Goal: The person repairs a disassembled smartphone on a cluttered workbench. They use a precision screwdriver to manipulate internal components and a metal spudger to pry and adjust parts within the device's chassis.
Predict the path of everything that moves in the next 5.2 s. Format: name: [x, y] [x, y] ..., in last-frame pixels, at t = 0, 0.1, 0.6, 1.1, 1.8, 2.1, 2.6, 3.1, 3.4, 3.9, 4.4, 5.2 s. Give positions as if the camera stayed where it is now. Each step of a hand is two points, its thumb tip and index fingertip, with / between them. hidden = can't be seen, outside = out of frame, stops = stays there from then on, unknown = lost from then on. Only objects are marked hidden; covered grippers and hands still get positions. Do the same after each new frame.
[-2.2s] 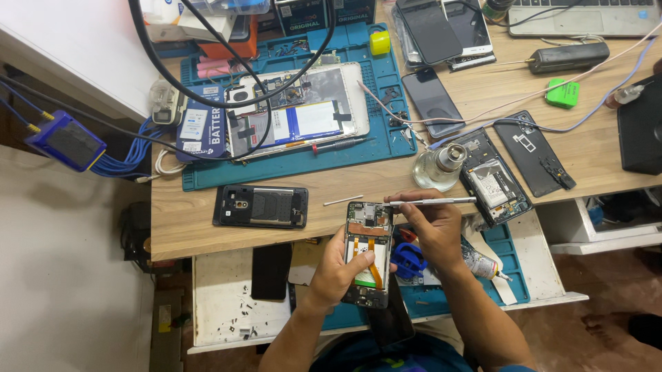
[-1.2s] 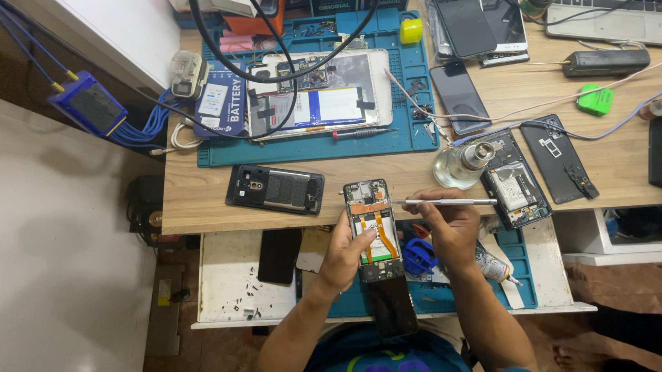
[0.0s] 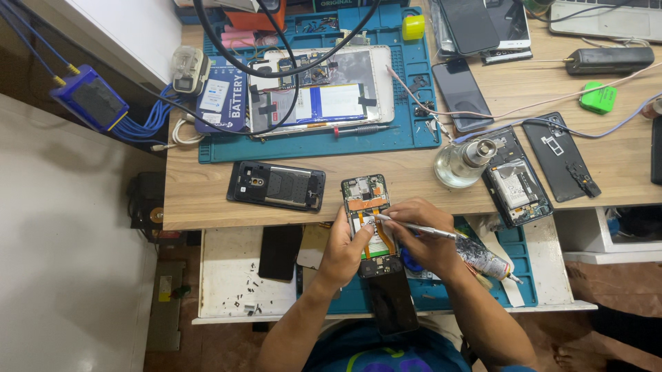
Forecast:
opened smartphone with orange flex cables: [371, 225] [371, 225] [367, 223] [369, 224] [373, 225] [372, 225] [365, 222] [364, 221] [365, 221] [360, 219] [332, 213] [330, 219]
silver metal spudger: [419, 227] [416, 229] [408, 240] [415, 233] [407, 238] [403, 242] [426, 217] [412, 220] [411, 220] [434, 206] [394, 173] [382, 160]
left hand: [370, 228]/[370, 200] [369, 226]/[369, 198] [366, 223]/[365, 196] [365, 223]/[364, 195] [375, 228]/[371, 196] [370, 225]/[370, 196] [368, 227]/[368, 201] [370, 224]/[370, 203] [368, 223]/[369, 204] [368, 224]/[366, 201] [341, 218]/[326, 188] [342, 222]/[325, 189]
right hand: [382, 220]/[388, 217] [379, 224]/[384, 221] [377, 227]/[379, 228] [382, 227]/[387, 222] [377, 233]/[379, 229] [373, 232]/[374, 232] [400, 206]/[398, 200] [386, 213]/[386, 204] [387, 215]/[385, 205] [408, 199]/[408, 193] [401, 181]/[401, 170] [377, 141]/[363, 131]

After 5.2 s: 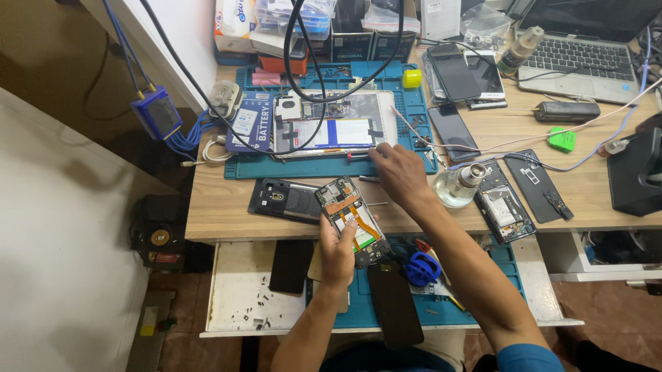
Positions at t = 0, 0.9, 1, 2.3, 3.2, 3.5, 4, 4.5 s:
opened smartphone with orange flex cables: [353, 221] [372, 227] [378, 229] [385, 232] stops
precision screwdriver with red cap: [369, 155] [425, 197] [425, 202] [414, 206] stops
left hand: [364, 223]/[348, 196] [381, 229]/[374, 209] [383, 230]/[377, 211] [391, 233]/[389, 217] [394, 235]/[393, 217] [393, 233]/[392, 216] stops
right hand: [386, 165]/[374, 156] [412, 201]/[421, 187] [410, 210]/[435, 177] [402, 212]/[421, 188] [403, 212]/[411, 193] [398, 212]/[412, 184] stops

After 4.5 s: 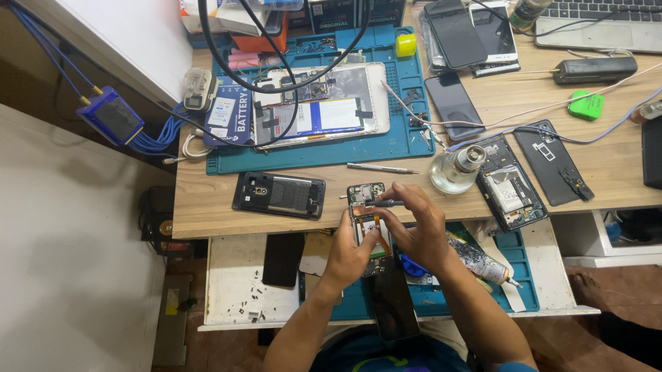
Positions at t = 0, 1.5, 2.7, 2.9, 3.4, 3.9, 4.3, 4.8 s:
opened smartphone with orange flex cables: [370, 229] [370, 229] [368, 229] [364, 227] [342, 218] stops
precision screwdriver with red cap: [391, 204] [394, 201] [402, 195] [410, 192] [409, 187] [397, 188] stops
left hand: [375, 232]/[373, 209] [374, 228]/[373, 205] [381, 236]/[380, 213] [375, 232]/[373, 210] [339, 218]/[337, 192] [333, 213]/[347, 193] [328, 210]/[351, 200] [328, 215]/[345, 194]
right hand: [375, 209]/[391, 180] [380, 206]/[395, 175] [388, 203]/[427, 163] [398, 198]/[441, 160] [399, 191]/[440, 157] [385, 192]/[413, 162] [390, 188]/[409, 161] [390, 193]/[393, 192]

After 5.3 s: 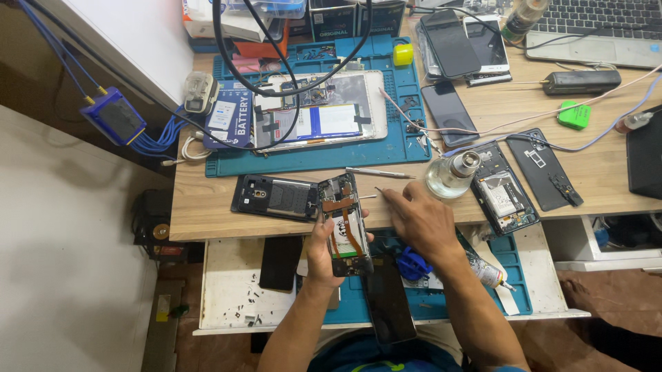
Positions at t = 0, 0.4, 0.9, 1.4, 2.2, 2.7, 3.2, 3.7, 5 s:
opened smartphone with orange flex cables: [344, 224] [340, 227] [322, 226] [304, 220] [276, 231] [239, 239] [216, 245] [215, 243] [259, 255]
black phone inner frame: [276, 197] [276, 197] [276, 197] [276, 197] [274, 195] [277, 198] [284, 194] [287, 187] [343, 196]
left hand: [329, 219]/[343, 194] [324, 222]/[339, 201] [302, 225]/[316, 197] [288, 224]/[289, 195] [249, 217]/[295, 196] [211, 234]/[246, 198] [187, 242]/[216, 204] [188, 241]/[214, 205] [235, 261]/[275, 199]
right hand: [395, 207]/[383, 196] [395, 202]/[388, 192] [354, 218]/[342, 199] [314, 207]/[305, 187] [320, 225]/[296, 196] [306, 230]/[292, 198] [305, 220]/[290, 179] [316, 207]/[305, 171] [349, 226]/[342, 187]

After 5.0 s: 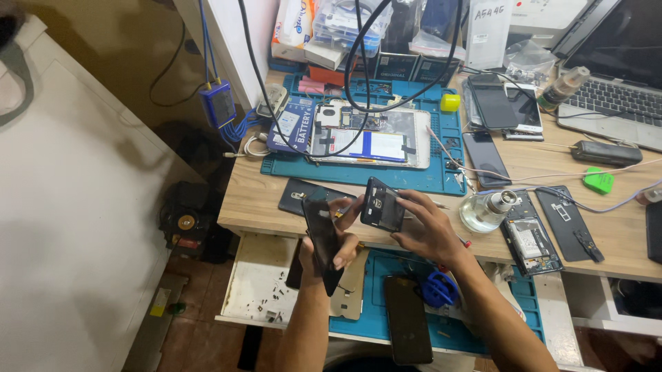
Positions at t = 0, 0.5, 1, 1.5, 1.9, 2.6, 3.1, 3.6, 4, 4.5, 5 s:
opened smartphone with orange flex cables: [323, 241] [329, 243] [271, 236] [278, 233] [295, 231] [374, 230] [397, 231] [402, 234] [398, 238] stops
precision screwdriver with red cap: [458, 237] [458, 237] [458, 237] [458, 237] [458, 237] [448, 224] [452, 220] [450, 221] [445, 224] [448, 221] [450, 219]
black phone inner frame: [391, 210] [393, 209] [369, 195] [321, 202] stops
left hand: [303, 241]/[344, 196] [309, 245]/[348, 197] [246, 239]/[276, 194] [255, 236]/[283, 194] [274, 232]/[303, 193] [368, 224]/[372, 211] [405, 236]/[397, 213] [410, 239]/[403, 220] [410, 236]/[401, 219] [408, 240]/[401, 224] [408, 238]/[402, 226]
right hand: [394, 237]/[398, 199] [396, 237]/[400, 197] [390, 230]/[390, 185] [343, 231]/[334, 185] [346, 232]/[341, 191] [435, 220]/[439, 211] [446, 222]/[444, 214] [438, 219]/[436, 207] [431, 224]/[429, 211] [436, 221]/[439, 203] [439, 217]/[437, 205]

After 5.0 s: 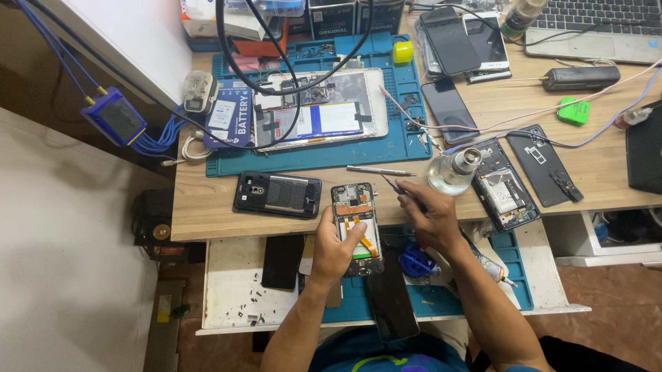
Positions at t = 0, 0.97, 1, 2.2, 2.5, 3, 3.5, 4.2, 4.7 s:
silver metal spudger: [381, 170] [381, 170] [381, 170] [381, 170] [381, 170] [380, 168] [415, 186] [414, 224] [405, 229]
precision screwdriver with red cap: [408, 196] [414, 195] [414, 196] [393, 182] [389, 163] [380, 151] stops
left hand: [366, 226]/[359, 212] [367, 224]/[367, 211] [367, 224]/[367, 211] [357, 228]/[359, 213] [355, 229]/[358, 214] [342, 224]/[342, 210] [357, 224]/[347, 208] [361, 221]/[361, 205] [362, 225]/[362, 206]
right hand: [398, 194]/[394, 182] [407, 198]/[401, 181] [408, 198]/[402, 181] [392, 186]/[385, 174] [388, 165]/[378, 161] [391, 173]/[385, 173] [409, 188]/[408, 183] [384, 223]/[380, 216] [373, 224]/[376, 221]

